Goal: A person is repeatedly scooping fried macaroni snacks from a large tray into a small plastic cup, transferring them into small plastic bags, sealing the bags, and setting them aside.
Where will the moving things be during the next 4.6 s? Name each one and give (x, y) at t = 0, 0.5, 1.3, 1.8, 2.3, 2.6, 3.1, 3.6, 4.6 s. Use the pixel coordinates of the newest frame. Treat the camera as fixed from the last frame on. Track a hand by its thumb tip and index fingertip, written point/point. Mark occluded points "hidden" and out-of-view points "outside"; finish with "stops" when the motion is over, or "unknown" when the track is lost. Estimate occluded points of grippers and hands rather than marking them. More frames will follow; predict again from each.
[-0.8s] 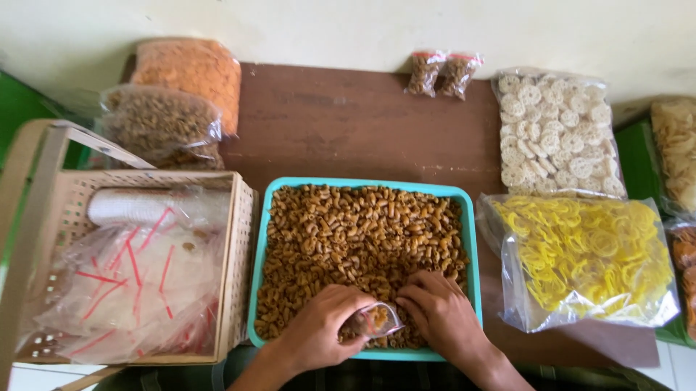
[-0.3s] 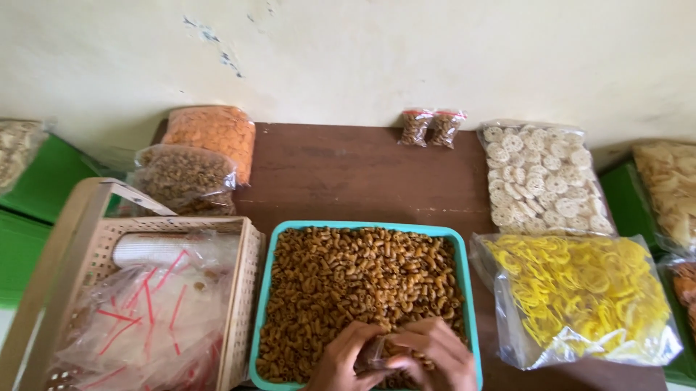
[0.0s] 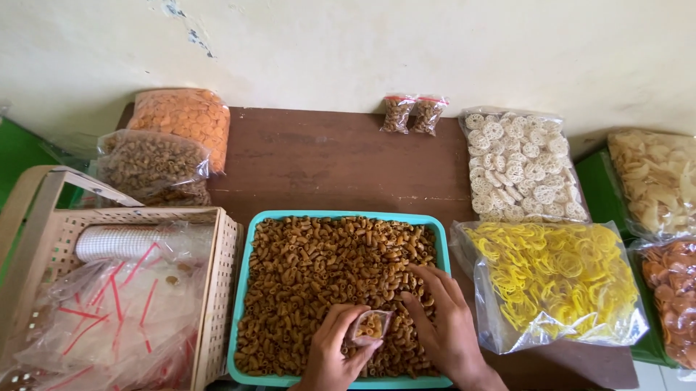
small clear zip bag of fried macaroni: (369, 327) (355, 339) (359, 350) (357, 352) (352, 353) (353, 357) (357, 356) (354, 357) (354, 362)
left hand: (378, 341)/(366, 309) (367, 344)/(359, 320) (377, 359)/(359, 329) (385, 367)/(366, 336) stops
right hand: (404, 300)/(412, 270) (379, 323)/(378, 310) (383, 314)/(390, 286) (384, 333)/(380, 323) (385, 318)/(396, 289) (381, 325)/(380, 310) (384, 329)/(379, 311) (377, 332)/(383, 314) (376, 334)/(380, 315)

